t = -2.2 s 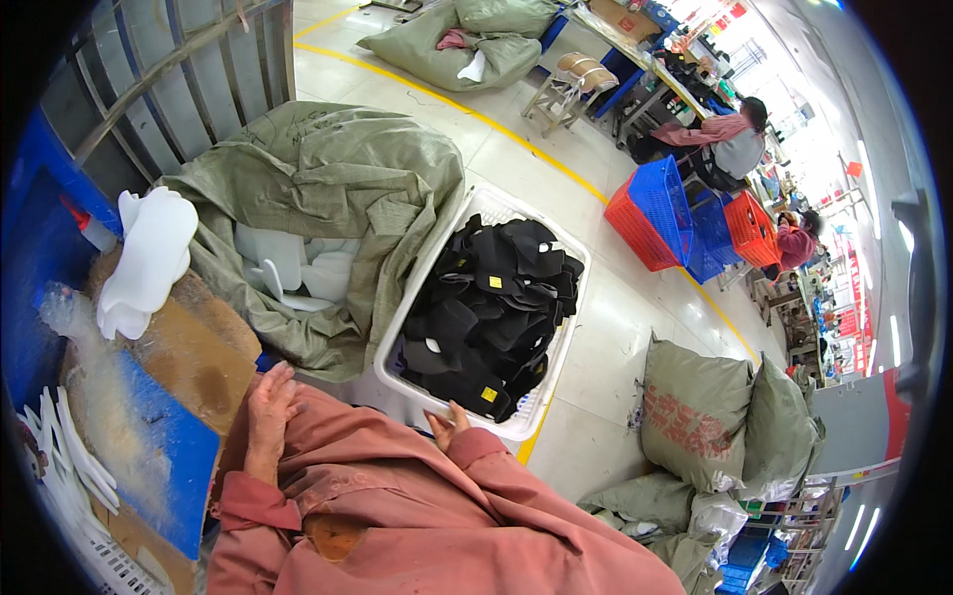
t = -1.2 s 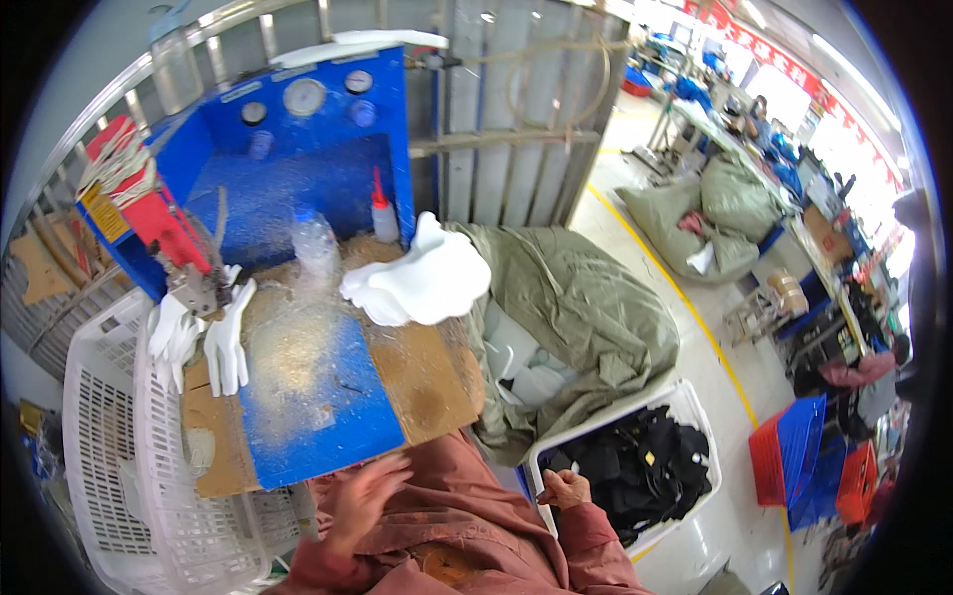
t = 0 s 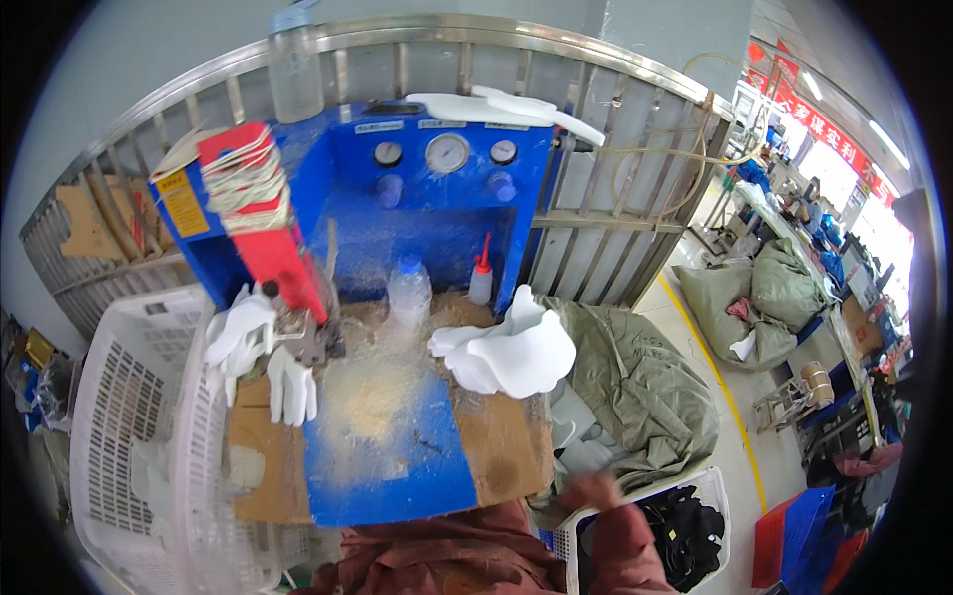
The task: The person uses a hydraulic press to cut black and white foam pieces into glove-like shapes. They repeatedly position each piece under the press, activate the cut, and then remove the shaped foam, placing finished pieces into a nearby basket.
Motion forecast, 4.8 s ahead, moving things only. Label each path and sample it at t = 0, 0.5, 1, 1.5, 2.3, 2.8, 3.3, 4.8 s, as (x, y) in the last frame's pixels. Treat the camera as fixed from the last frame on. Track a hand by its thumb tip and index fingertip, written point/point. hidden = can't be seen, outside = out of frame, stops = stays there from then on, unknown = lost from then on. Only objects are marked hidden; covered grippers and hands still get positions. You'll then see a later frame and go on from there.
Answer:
wide white foam panel: (524, 354) (527, 352) (466, 354) (334, 446) (281, 449) (288, 436) (308, 420) (381, 410)
left hand: (339, 576)/(338, 568) (322, 548)/(325, 536) (396, 470)/(395, 430) (305, 466)/(305, 444) (241, 466)/(233, 431) (247, 452)/(242, 418) (266, 440)/(262, 403) (341, 425)/(342, 400)
right hand: (565, 490)/(568, 488) (566, 359)/(584, 338) (566, 374)/(561, 356) (393, 432)/(388, 424) (339, 411)/(333, 405) (348, 400)/(343, 386) (376, 388)/(371, 376) (464, 385)/(459, 370)

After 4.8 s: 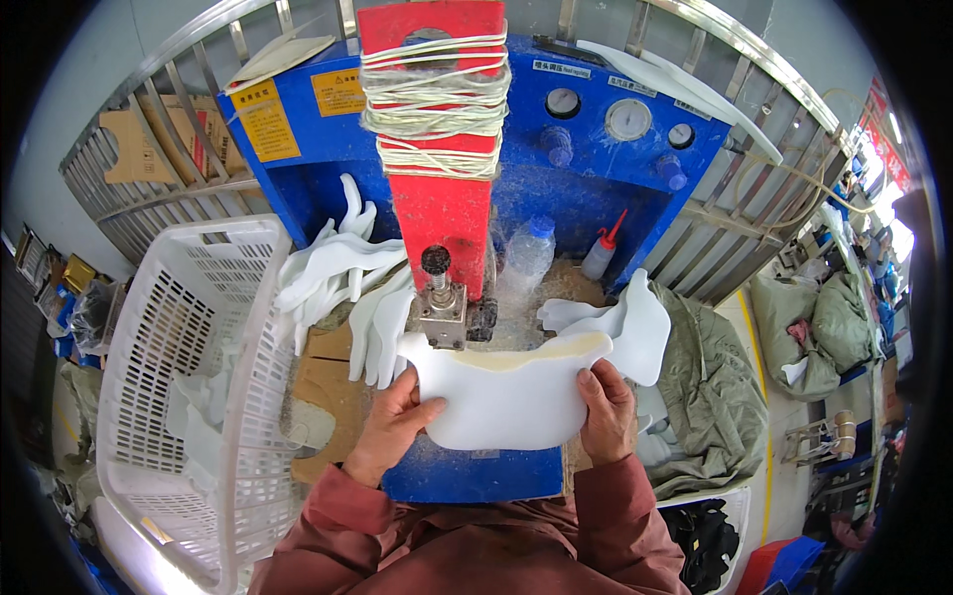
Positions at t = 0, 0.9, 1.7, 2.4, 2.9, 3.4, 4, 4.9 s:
wide white foam panel: (505, 399) (541, 418) (469, 445) stops
narrow wavy white foam strip: (390, 320) (390, 320) (392, 316) (436, 447) (468, 489) (465, 473) (493, 473) (474, 444)
left hand: (443, 403)/(445, 372) (486, 417)/(489, 389) (392, 359)/(370, 324) (372, 484)/(371, 458) (416, 497)/(434, 485) (411, 350)/(390, 306) (402, 258)/(389, 239) (385, 410)/(382, 390)
right hand: (585, 375)/(578, 356) (617, 400)/(610, 385) (559, 443)/(558, 439) (558, 448)/(551, 428) (504, 520)/(472, 497) (504, 513)/(488, 467) (518, 522)/(495, 471) (517, 482)/(494, 441)

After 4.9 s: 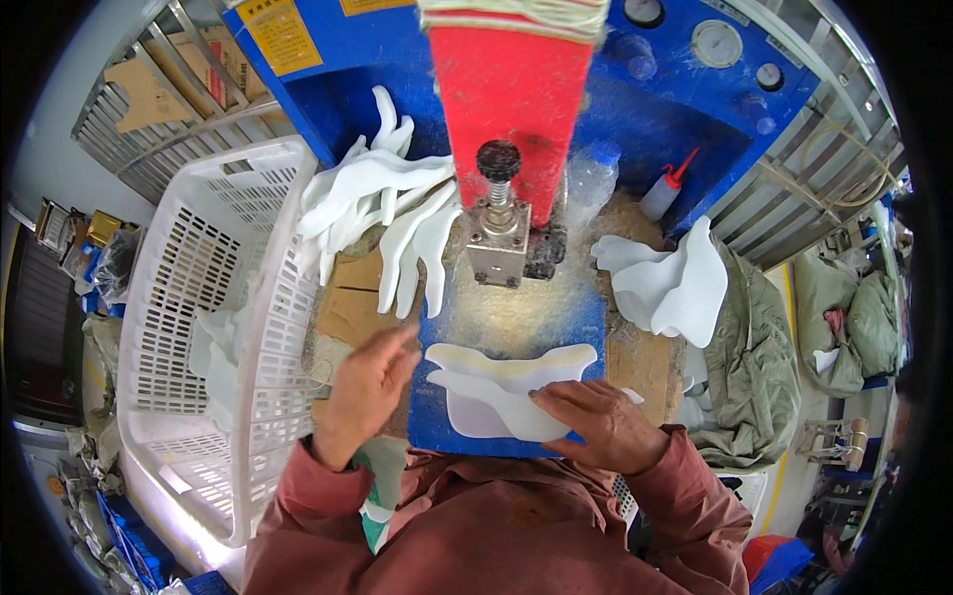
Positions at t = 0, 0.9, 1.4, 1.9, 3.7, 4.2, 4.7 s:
narrow wavy white foam strip: (521, 406) (499, 367) (507, 367) (504, 365) (505, 367) (509, 367) (528, 370)
left hand: (417, 352)/(414, 327) (427, 359)/(428, 348) (429, 356)/(427, 353) (430, 354)/(426, 350) (427, 355)/(427, 351) (472, 357)/(462, 346) (467, 373)/(467, 351)
right hand: (556, 443)/(537, 395) (526, 408)/(507, 374) (530, 407)/(509, 377) (524, 389)/(516, 381) (522, 396)/(513, 379) (519, 396)/(509, 376) (572, 381)/(569, 365)

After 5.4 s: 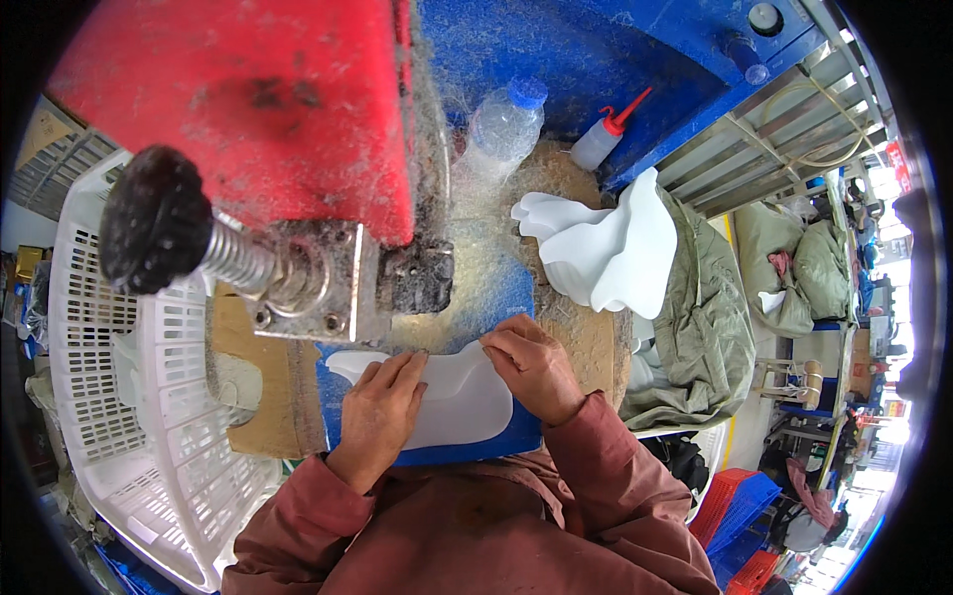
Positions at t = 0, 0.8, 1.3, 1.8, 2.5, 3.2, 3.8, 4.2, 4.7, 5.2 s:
wide white foam panel: (447, 399) (432, 396) (431, 397) (429, 397) (434, 380) (440, 383) (442, 384) (441, 388) (432, 399) (430, 402)
narrow wavy white foam strip: (438, 372) (425, 371) (424, 370) (423, 370) (428, 352) (432, 359) (437, 350) (437, 352) (429, 358) (423, 358)
left hand: (420, 388)/(421, 356) (472, 385)/(476, 361) (474, 384)/(476, 359) (472, 381)/(475, 358) (474, 364)/(474, 347) (471, 359)/(473, 351) (465, 350)/(473, 337) (448, 340)/(461, 332) (433, 335)/(445, 327) (466, 436)/(446, 368)
right hand: (491, 349)/(488, 343) (517, 355)/(517, 346) (518, 339)/(520, 334) (514, 336)/(528, 328) (519, 318)/(534, 314) (535, 348)/(533, 349) (507, 357)/(511, 350) (504, 362)/(498, 355) (477, 374)/(482, 351) (470, 373)/(471, 352)

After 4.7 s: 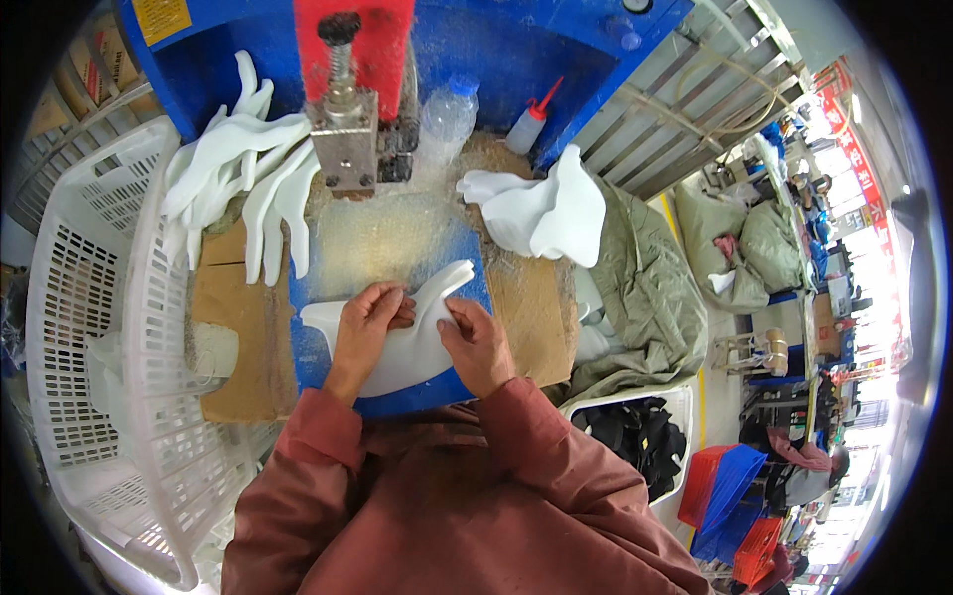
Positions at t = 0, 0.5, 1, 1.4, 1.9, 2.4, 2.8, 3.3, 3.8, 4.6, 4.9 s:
wide white foam panel: (399, 350) (395, 345) (379, 320) (367, 310) (333, 318) (285, 326) (260, 323) (165, 336) (439, 384) (473, 380) (476, 382)
narrow wavy white foam strip: (393, 315) (389, 307) (387, 309) hidden hidden hidden hidden hidden (327, 353) (384, 374) (411, 391)
left hand: (396, 291)/(406, 288) (433, 369)/(409, 307) (380, 337)/(377, 303) (352, 325)/(344, 294) (314, 335)/(297, 308) (263, 347)/(243, 326) (232, 337)/(214, 319) (136, 369)/(113, 344) (439, 446)/(466, 420) (385, 432)/(356, 386) (426, 421)/(417, 383)
right hand: (438, 325)/(441, 306) (432, 318)/(431, 302) (428, 341)/(422, 340) (421, 347)/(422, 344) (426, 345)/(425, 343) (428, 345)/(425, 343) (430, 345)/(425, 343) (430, 345)/(428, 345) (468, 377)/(445, 352) (508, 364)/(493, 346) (515, 358)/(497, 349)

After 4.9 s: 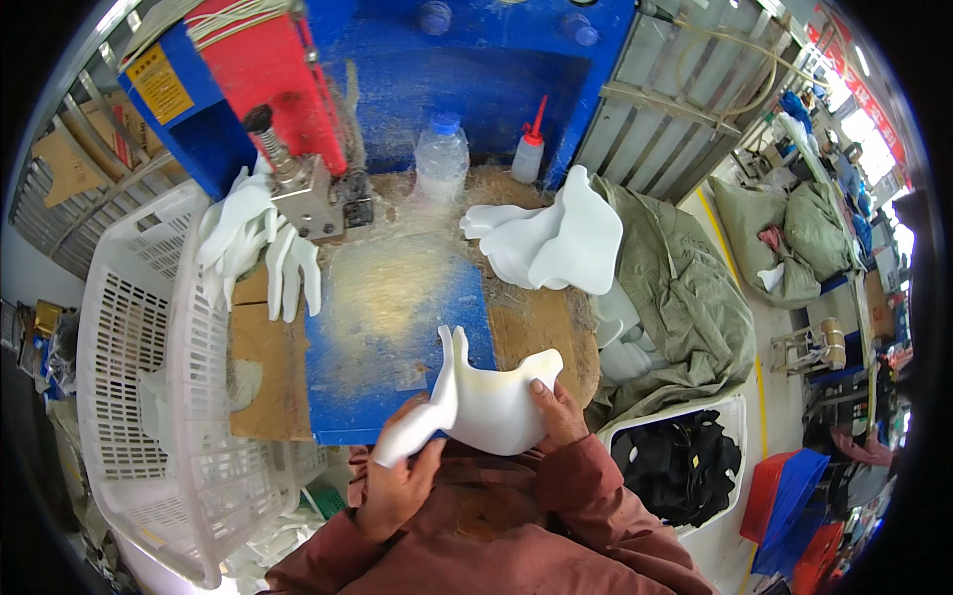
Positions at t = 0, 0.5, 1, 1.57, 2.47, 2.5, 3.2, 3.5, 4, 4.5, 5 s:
wide white foam panel: (497, 408) (524, 418) (520, 408) (528, 387) (513, 399) (514, 399) (521, 395) (522, 395) (531, 400) (553, 398) (555, 399)
narrow wavy white foam strip: (427, 416) (532, 400) (530, 387) (534, 365) (532, 375) (533, 375) (540, 373) (541, 375) (535, 380) (548, 380) (550, 379)
left hand: (437, 445)/(426, 409) (479, 419)/(481, 383) (459, 425)/(449, 385) (491, 408)/(469, 364) (479, 411)/(479, 389) (479, 411)/(479, 389) (464, 398)/(469, 372) (460, 376)/(469, 350) (473, 367)/(485, 340) (534, 407)/(551, 373) (536, 405)/(548, 375)
right hand: (534, 382)/(519, 373) (584, 415)/(575, 396) (582, 407)/(581, 394) (522, 378)/(526, 352) (501, 378)/(484, 357) (501, 379)/(483, 358) (493, 383)/(477, 361) (528, 397)/(516, 366) (584, 398)/(586, 374) (605, 392)/(615, 367) (604, 380)/(610, 364)

